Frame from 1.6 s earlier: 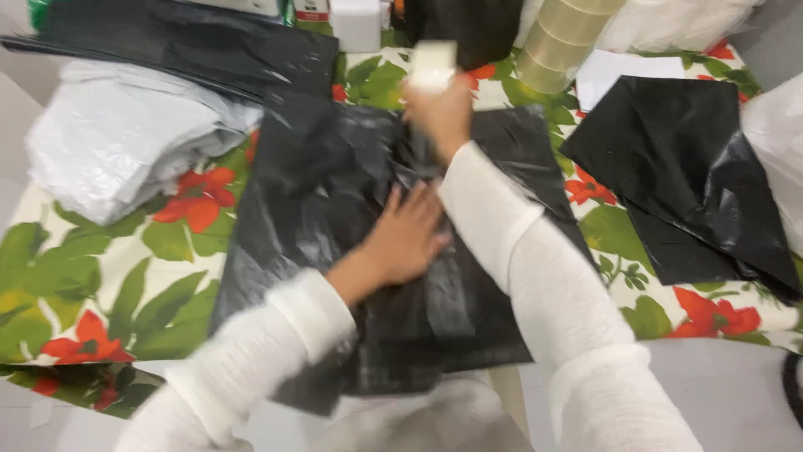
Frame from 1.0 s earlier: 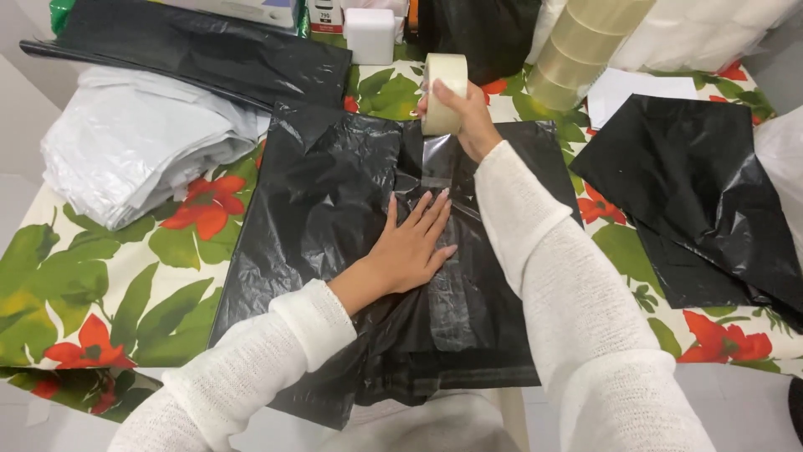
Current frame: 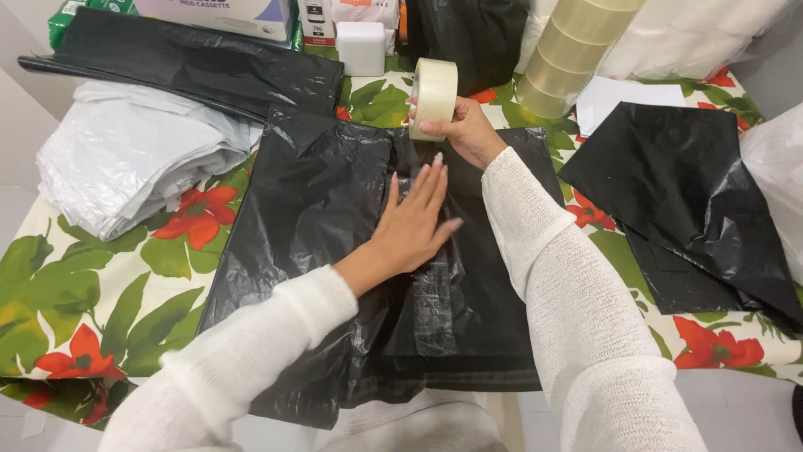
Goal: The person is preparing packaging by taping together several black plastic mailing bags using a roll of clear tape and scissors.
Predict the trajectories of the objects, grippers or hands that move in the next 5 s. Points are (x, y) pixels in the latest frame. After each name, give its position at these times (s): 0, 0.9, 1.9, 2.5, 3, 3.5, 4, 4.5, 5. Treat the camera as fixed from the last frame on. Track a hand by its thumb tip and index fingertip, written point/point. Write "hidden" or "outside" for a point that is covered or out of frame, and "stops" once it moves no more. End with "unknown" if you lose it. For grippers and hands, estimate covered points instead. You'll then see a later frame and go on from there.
roll of clear tape: (434, 99) (436, 107) (431, 101) (425, 90) (426, 90) (432, 91) (428, 78) stops
left hand: (460, 219)/(447, 171) (457, 208)/(433, 167) (454, 214)/(433, 173) (454, 214)/(433, 172) (453, 175)/(438, 151) (461, 186)/(439, 150) (453, 188)/(440, 151) (442, 159)/(430, 127) (463, 161)/(435, 133)
right hand: (412, 131)/(416, 102) (410, 148)/(414, 116) (405, 77)/(420, 86) (400, 81)/(409, 87) (401, 79)/(408, 91) (408, 64)/(420, 74) (403, 66)/(416, 71) (420, 59)/(416, 73) (418, 69)/(417, 71)

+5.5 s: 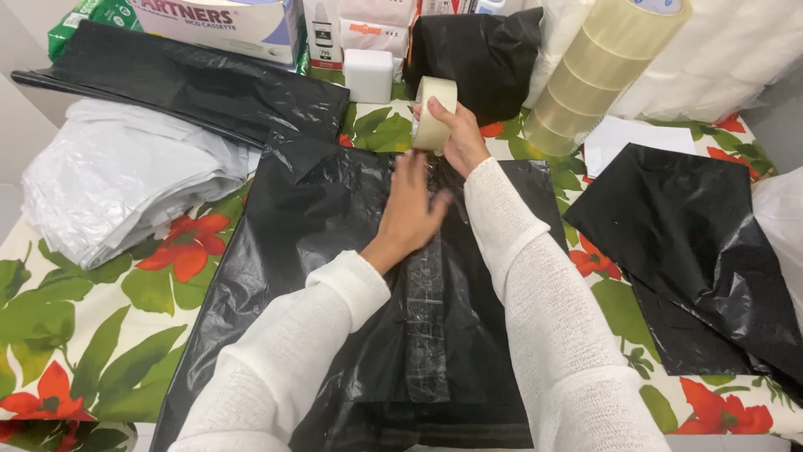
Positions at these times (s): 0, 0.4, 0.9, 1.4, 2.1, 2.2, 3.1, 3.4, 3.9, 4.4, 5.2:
roll of clear tape: (434, 113) (442, 116) (453, 114) (464, 123) (452, 158) (447, 166) (445, 213) (444, 214) (443, 217) (434, 227) (440, 222)
left hand: (449, 191)/(421, 154) (394, 160)/(397, 141) (421, 138)/(422, 139) (417, 138)/(422, 135) (421, 134)/(420, 139) (422, 135)/(421, 141) (441, 154)/(441, 152) (441, 150)/(439, 151) (443, 149)/(440, 148) (442, 136)/(445, 146) (452, 155)/(453, 152)
right hand: (427, 98)/(428, 100) (437, 127)/(437, 110) (448, 150)/(446, 123) (485, 133)/(477, 137) (445, 210)/(448, 193) (438, 224)/(441, 202) (436, 253)/(439, 240) (433, 252)/(436, 238) (433, 252)/(434, 240) (430, 259)/(430, 251) (430, 254)/(434, 244)

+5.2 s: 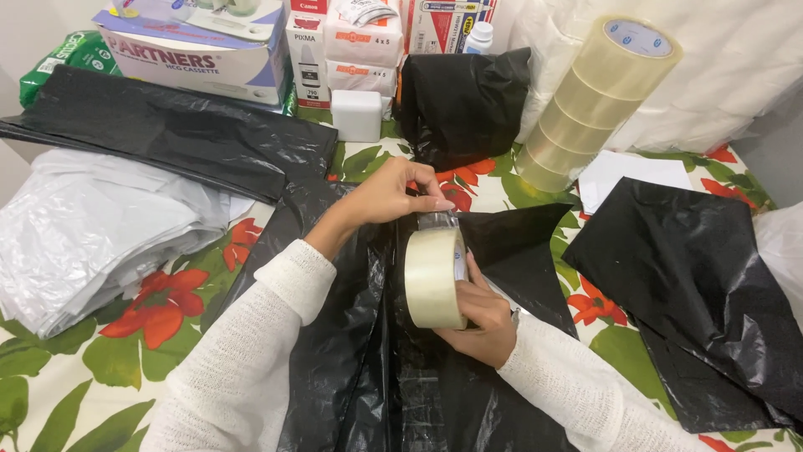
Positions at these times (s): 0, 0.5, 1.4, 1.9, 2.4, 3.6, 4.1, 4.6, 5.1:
roll of clear tape: (435, 277) (433, 279) (441, 285) (440, 287) (440, 288) (447, 203) (438, 189) (430, 192) (419, 193)
black plastic mailing bags with taped seam: (383, 364) (389, 355) (382, 363) (382, 358) (385, 363) (379, 369) (377, 366) (375, 361) (368, 356)
left hand: (446, 207)/(447, 204) (450, 198)/(448, 197) (454, 206)/(446, 202) (435, 183)/(427, 186) (467, 206)/(457, 205) (383, 235)/(387, 212) (388, 249)/(369, 202) (396, 244)/(379, 202) (396, 224)/(384, 199)
right hand: (426, 313)/(430, 303) (426, 317)/(428, 305) (434, 321)/(436, 310) (420, 332)/(426, 321) (429, 330)/(432, 320) (428, 238)/(432, 215) (422, 203)/(423, 190) (419, 201)/(420, 192) (405, 189)/(406, 184)

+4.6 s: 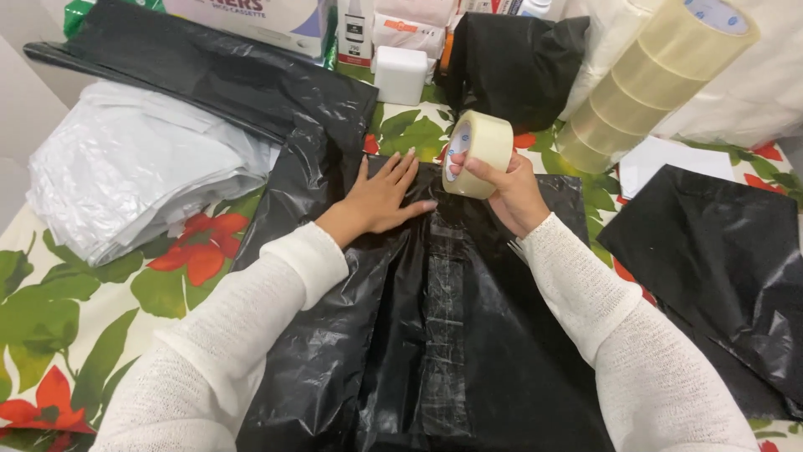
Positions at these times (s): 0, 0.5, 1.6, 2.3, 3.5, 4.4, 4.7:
roll of clear tape: (477, 154) (467, 153) (458, 146) (465, 123) (478, 125) (558, 71) (550, 69)
black plastic mailing bags with taped seam: (405, 316) (402, 310) (396, 308) (401, 310) (404, 309) (446, 281) (448, 291)
black-handled scissors: (517, 251) (517, 251) (517, 251) (517, 251) (517, 251) (517, 251) (568, 263)
left hand: (433, 206)/(416, 164) (436, 185)/(423, 160) (466, 265)/(457, 216) (472, 272)/(462, 220) (426, 180)/(414, 153) (515, 215)/(495, 203) (615, 337)/(590, 269)
right hand: (464, 162)/(465, 154) (454, 148)/(454, 144) (442, 124)/(444, 128) (449, 98)/(455, 105) (476, 112)/(473, 109) (559, 57)/(550, 37) (552, 56)/(541, 25)

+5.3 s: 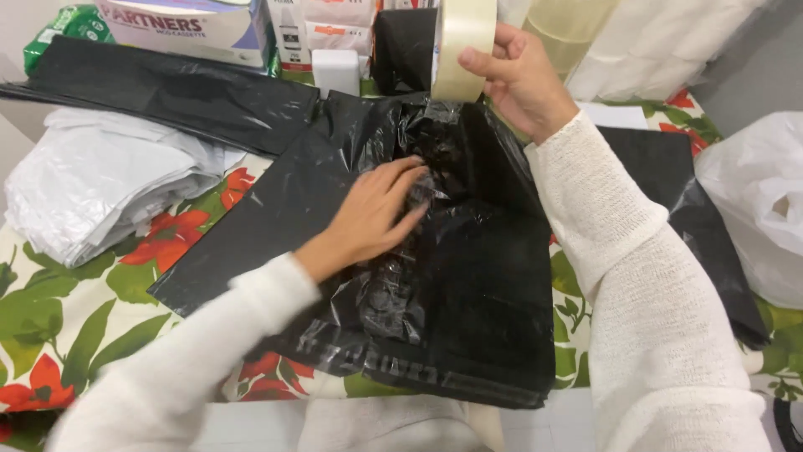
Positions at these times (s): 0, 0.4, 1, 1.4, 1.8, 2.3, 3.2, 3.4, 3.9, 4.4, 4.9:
roll of clear tape: (463, 48) (464, 80) (451, 106) (432, 95) (436, 102) (436, 95) (433, 84) (431, 83) (441, 81) (440, 75) (441, 67)
black plastic mailing bags with taped seam: (383, 245) (365, 275) (375, 276) (370, 256) (369, 257) (370, 259) (366, 256) (364, 256) (362, 264) (361, 263) (360, 256)
black-handled scissors: hidden hidden hidden (600, 253) (591, 264) (597, 284) (607, 304) (630, 291) (533, 155) (472, 121) (469, 122)
left hand: (426, 205)/(426, 170) (387, 309)/(387, 250) (469, 87)/(458, 94) (442, 76)/(447, 85) (444, 81)/(455, 92) (445, 78)/(453, 88) (442, 62)/(447, 77) (436, 55)/(450, 74) (439, 59)/(460, 56) (436, 53)/(456, 52) (434, 47)/(455, 39)
right hand: (458, 59)/(453, 25) (457, 89)/(458, 62) (445, 120)/(444, 98) (583, 253)/(578, 230) (598, 289)/(598, 266) (615, 319)/(624, 289) (631, 335)/(642, 308) (661, 329)/(646, 298) (564, 199)/(543, 165) (499, 146)/(481, 130) (501, 146)/(485, 128)

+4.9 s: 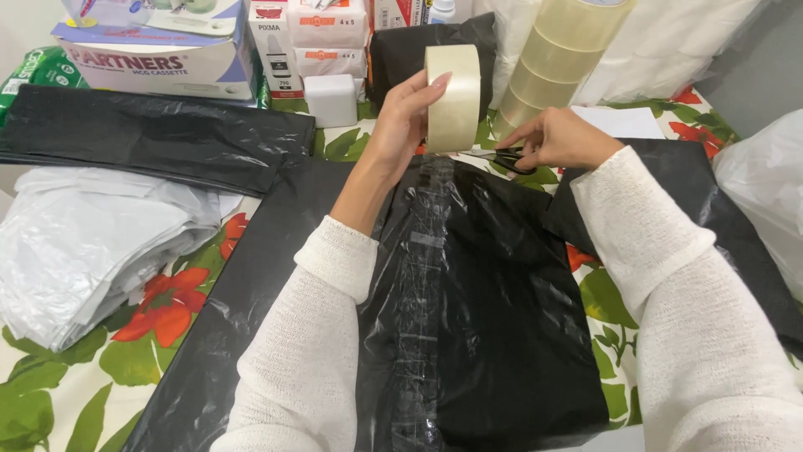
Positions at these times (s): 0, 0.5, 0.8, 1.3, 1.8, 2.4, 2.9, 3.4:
roll of clear tape: (453, 98) (451, 99) (449, 98) (447, 96) (437, 92) (431, 94) stops
black plastic mailing bags with taped seam: (383, 316) (381, 318) (380, 325) (380, 325) (378, 334) (371, 326) (376, 326) (371, 321)
black-handled scissors: (489, 156) (485, 157) (524, 167) (513, 171) (516, 172) (516, 172) (516, 172) hidden
left hand: (445, 79)/(464, 66) (449, 79)/(467, 72) (447, 81)/(466, 70) (446, 78)/(465, 70) (447, 74)/(464, 73) (444, 74)/(457, 75) (445, 75)/(455, 79) (443, 72)/(449, 85)
right hand: (516, 169)/(496, 150) (509, 165)/(489, 152) (537, 177)/(533, 160) (524, 162)/(522, 160) (444, 187)/(451, 154) (431, 184)/(425, 169) (436, 179)/(437, 174) (423, 174)/(428, 168)

